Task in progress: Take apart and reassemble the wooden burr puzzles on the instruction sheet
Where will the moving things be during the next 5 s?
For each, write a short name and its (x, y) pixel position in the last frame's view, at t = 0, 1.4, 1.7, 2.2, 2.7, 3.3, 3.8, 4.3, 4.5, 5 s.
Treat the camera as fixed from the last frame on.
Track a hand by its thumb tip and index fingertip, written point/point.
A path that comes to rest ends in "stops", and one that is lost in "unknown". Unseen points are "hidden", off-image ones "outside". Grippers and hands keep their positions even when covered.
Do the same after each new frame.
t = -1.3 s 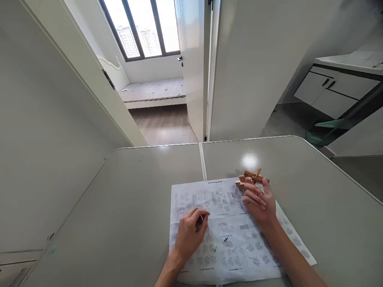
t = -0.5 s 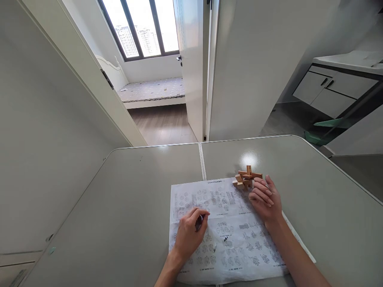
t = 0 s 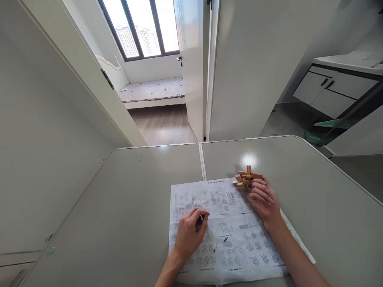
brown slotted wooden puzzle piece: (249, 173) (247, 177) (225, 198) (210, 223) (203, 211) (205, 219) (208, 222) (208, 215) (209, 211) (207, 210)
brown notched wooden puzzle piece: (250, 175) (246, 180) (224, 200) (211, 225) (203, 214) (202, 222) (199, 224) (199, 217) (201, 212) (201, 208)
brown slotted wooden puzzle piece: (249, 177) (247, 178) (225, 198) (209, 224) (200, 217) (205, 225) (206, 227) (206, 222) (207, 218) (206, 214)
left hand: (206, 217)/(210, 217) (206, 217)/(211, 217) (208, 220)/(203, 203) (210, 231)/(205, 206) (201, 220)/(196, 200) (213, 248)/(203, 203) (217, 248)/(204, 207) (214, 241)/(204, 204) (212, 235)/(209, 209) (209, 227)/(202, 216)
right hand: (260, 179)/(266, 184) (247, 186)/(252, 201) (231, 208)/(241, 227) (219, 234)/(233, 248) (211, 220)/(214, 229) (217, 224)/(211, 229) (215, 223)/(206, 226) (215, 218)/(203, 220) (215, 215)/(207, 220) (214, 213)/(209, 220)

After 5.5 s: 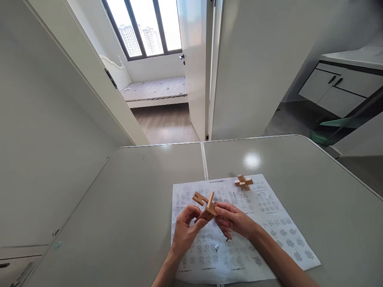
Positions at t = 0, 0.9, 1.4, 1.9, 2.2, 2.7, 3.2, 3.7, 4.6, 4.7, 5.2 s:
brown slotted wooden puzzle piece: (206, 216) (200, 206) (195, 203) (195, 199) stops
brown notched wooden puzzle piece: (204, 202) (212, 190) (210, 193) (205, 208) (204, 212) (205, 213) (207, 212) (207, 211) (204, 207) (202, 203) (204, 206)
brown slotted wooden puzzle piece: (210, 202) (215, 194) (214, 197) (211, 210) (209, 215) (211, 217) (220, 216) (220, 213) (241, 212) (240, 204) (215, 205)
left hand: (206, 218)/(200, 218) (200, 208)/(196, 208) (194, 205)/(195, 201) (189, 208)/(197, 203) (195, 208)/(203, 209) (198, 208)/(205, 211) (200, 208)/(206, 212) (198, 208)/(203, 211) (193, 206)/(198, 208) (191, 204)/(195, 206) (198, 209)/(197, 210)
right hand: (216, 209)/(214, 216) (221, 196)/(223, 205) (220, 199)/(222, 207) (216, 209)/(222, 219) (218, 213)/(209, 215) (222, 218)/(206, 208) (219, 211)/(214, 209) (220, 210)/(213, 206) (234, 209)/(230, 206) (233, 198)/(229, 198) (215, 204)/(212, 203)

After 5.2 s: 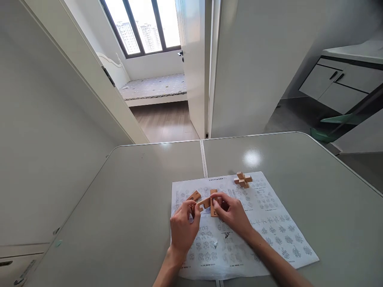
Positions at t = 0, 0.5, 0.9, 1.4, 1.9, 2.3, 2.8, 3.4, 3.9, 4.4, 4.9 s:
brown slotted wooden puzzle piece: (194, 197) (194, 197) (196, 199) (181, 190) (173, 192) stops
brown notched wooden puzzle piece: (203, 204) (202, 206) (202, 208) (186, 192) (183, 190) (180, 195) stops
brown slotted wooden puzzle piece: (214, 203) (210, 213) (206, 209) (193, 194) (191, 194) (186, 198) stops
left hand: (197, 207)/(196, 208) (192, 204)/(194, 199) (207, 213)/(206, 197) (190, 202)/(194, 188) (192, 204)/(197, 192) (204, 219)/(212, 220) (202, 214)/(209, 216) (212, 204)/(216, 206) stops
right hand: (214, 201)/(211, 201) (210, 210)/(207, 212) (211, 206)/(206, 207) (211, 208)/(207, 208) (212, 207)/(207, 208) (213, 205)/(209, 206) (214, 203)/(209, 205) (220, 193)/(217, 195) (230, 185)/(228, 185) (235, 179)/(230, 184) (238, 178)/(236, 185)

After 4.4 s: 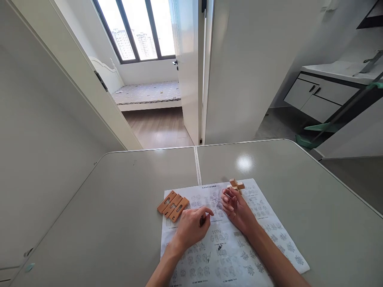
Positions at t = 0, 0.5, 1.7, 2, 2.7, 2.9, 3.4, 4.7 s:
light wooden six-piece burr puzzle: (236, 187) (235, 187) (205, 209) stops
left hand: (207, 216)/(213, 217) (206, 216)/(212, 217) (210, 223)/(208, 201) (211, 225)/(209, 199) (211, 227)/(210, 201) (212, 227)/(210, 200) (214, 225)/(209, 199) (211, 227)/(210, 199)
right hand: (229, 187)/(225, 193) (233, 186)/(230, 193) (203, 221)/(209, 230) (207, 219)/(211, 228) (208, 218)/(212, 229) (207, 217)/(214, 229) (207, 216)/(214, 227) (206, 217)/(214, 230)

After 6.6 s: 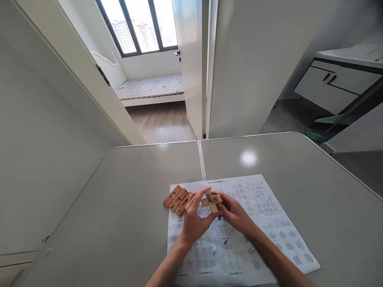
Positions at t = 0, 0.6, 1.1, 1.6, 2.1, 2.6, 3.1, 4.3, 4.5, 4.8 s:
right hand: (216, 201)/(208, 195) (213, 209)/(213, 188) (215, 209)/(212, 192) (219, 201)/(216, 197) stops

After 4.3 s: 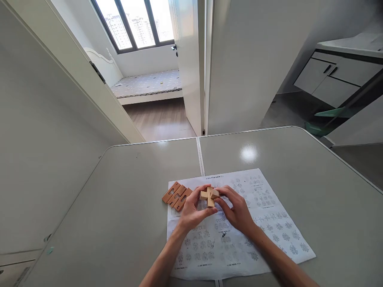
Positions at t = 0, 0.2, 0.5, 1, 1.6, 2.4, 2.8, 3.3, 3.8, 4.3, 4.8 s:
left hand: (218, 210)/(211, 186) (217, 210)/(211, 187) (216, 209)/(211, 187) (217, 208)/(210, 186) (218, 209)/(212, 187) (219, 210)/(210, 182) (220, 210)/(211, 186) (213, 201)/(205, 180) (209, 200)/(208, 197) (211, 200)/(209, 199) (208, 197)/(207, 198)
right hand: (218, 198)/(213, 194) (218, 198)/(212, 194) (217, 198)/(212, 194) (216, 196)/(213, 194) (217, 198)/(213, 195) (218, 198)/(214, 195) (217, 198)/(214, 195) (217, 193)/(214, 190) (212, 209)/(210, 186) (212, 205)/(208, 189) (209, 208)/(211, 190)

